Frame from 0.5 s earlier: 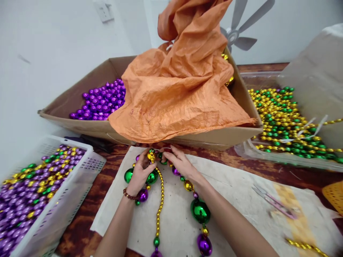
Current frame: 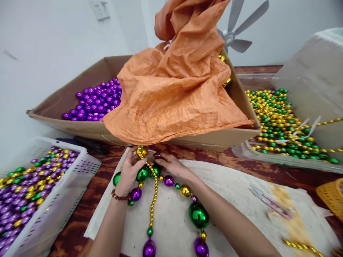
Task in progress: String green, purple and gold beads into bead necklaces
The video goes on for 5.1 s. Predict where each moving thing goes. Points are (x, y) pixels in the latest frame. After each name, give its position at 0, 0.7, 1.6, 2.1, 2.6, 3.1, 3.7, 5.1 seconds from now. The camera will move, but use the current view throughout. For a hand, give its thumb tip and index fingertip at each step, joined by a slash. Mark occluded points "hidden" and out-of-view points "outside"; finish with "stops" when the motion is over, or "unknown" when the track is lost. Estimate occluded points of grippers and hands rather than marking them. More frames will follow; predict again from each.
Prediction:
green, purple and gold bead necklace: (170, 203) (165, 205) (162, 203) (162, 203) (162, 201) (162, 201) (161, 201) (156, 202)
red lighter: (158, 156) (156, 148) hidden hidden hidden hidden hidden (159, 156)
orange woven sack: (180, 82) (180, 82) (180, 82) (180, 82) (180, 82) (180, 82) (180, 82) (160, 89)
right hand: (154, 159)/(152, 160) (155, 150)/(151, 148) (155, 143)/(152, 146) (151, 141)/(152, 152) (155, 144)/(154, 148) (152, 140)/(152, 152) (154, 147)/(153, 145) (133, 168)/(139, 171)

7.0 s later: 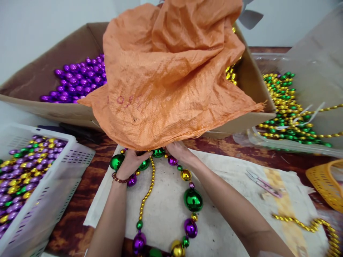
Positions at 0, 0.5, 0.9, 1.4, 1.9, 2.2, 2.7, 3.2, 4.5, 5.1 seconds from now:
left hand: (155, 153)/(152, 145) (152, 155)/(151, 149) (156, 159)/(155, 151) (157, 158)/(155, 148) (156, 157)/(154, 148) (157, 157)/(155, 147) (155, 157)/(153, 145) (157, 159)/(155, 149) (168, 172)/(169, 148) (167, 171)/(171, 148)
right hand: (161, 137)/(159, 147) (163, 137)/(163, 155) (165, 135)/(163, 156) (168, 133)/(165, 155) (166, 134)/(163, 155) (166, 134)/(164, 156) (167, 133)/(162, 154) (172, 133)/(170, 153) (175, 135)/(169, 154) (176, 134)/(172, 154)

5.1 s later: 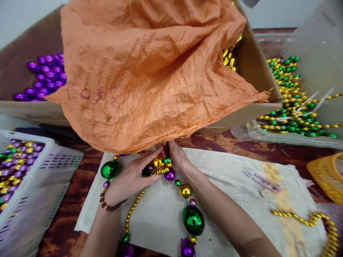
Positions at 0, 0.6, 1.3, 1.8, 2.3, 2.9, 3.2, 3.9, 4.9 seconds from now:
green, purple and gold bead necklace: (157, 203) (156, 204) (154, 205) (149, 205) (151, 203) (152, 203) (152, 203) (152, 204) (149, 211)
red lighter: (166, 149) (165, 149) (161, 151) (157, 150) (155, 149) hidden hidden hidden (193, 158)
left hand: (159, 173)/(163, 147) (160, 171)/(162, 148) (154, 162)/(153, 145) (147, 157)/(146, 148) (146, 155)/(144, 146) (145, 156)/(144, 146) (146, 157)/(143, 147) (145, 157)/(143, 148) (149, 166)/(147, 148)
right hand: (168, 131)/(165, 152) (167, 132)/(159, 147) (161, 131)/(155, 148) (153, 130)/(156, 149) (151, 134)/(152, 149) stops

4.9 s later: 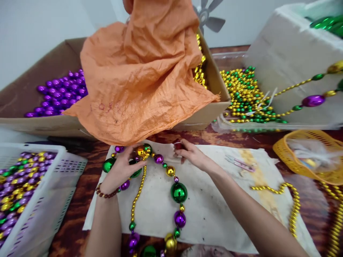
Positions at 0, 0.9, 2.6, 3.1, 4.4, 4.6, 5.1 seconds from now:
green, purple and gold bead necklace: (150, 196) (141, 192) (138, 191) (137, 195) outside outside (191, 245)
red lighter: (178, 146) (260, 158) (254, 156) stops
left hand: (147, 160)/(144, 147) (149, 188)/(145, 166) (29, 244)/(12, 222) outside unknown
right hand: (173, 153)/(174, 149) (262, 163)/(260, 160) outside/(142, 253) outside unknown

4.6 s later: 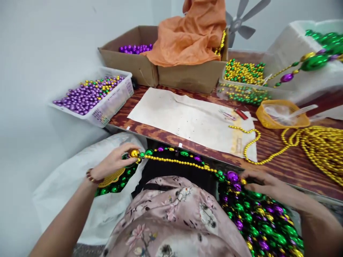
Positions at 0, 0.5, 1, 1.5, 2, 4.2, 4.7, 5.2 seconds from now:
green, purple and gold bead necklace: (181, 161) (176, 167) (177, 167) (173, 163) (172, 166) stops
left hand: (137, 158)/(140, 150) (141, 169)/(143, 165) (141, 174)/(144, 170) (142, 174)/(146, 169) (118, 184)/(116, 181) (114, 190)/(115, 189) (126, 186)/(124, 180) (134, 177)/(133, 180)
right hand: (243, 181)/(242, 182) (222, 189)/(214, 183) (195, 174)/(196, 179) (190, 171)/(189, 176) (171, 157)/(172, 163) unknown

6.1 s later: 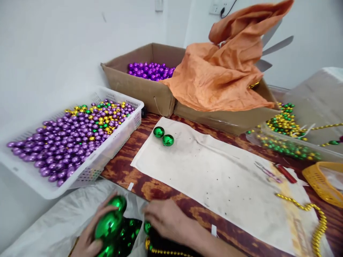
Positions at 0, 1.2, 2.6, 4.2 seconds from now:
thin beige thread: (156, 105) (156, 105) (158, 104) (152, 132)
right hand: (147, 215)/(142, 215) (191, 138)/(186, 137) (213, 180)/(210, 184) (248, 188)/(245, 188)

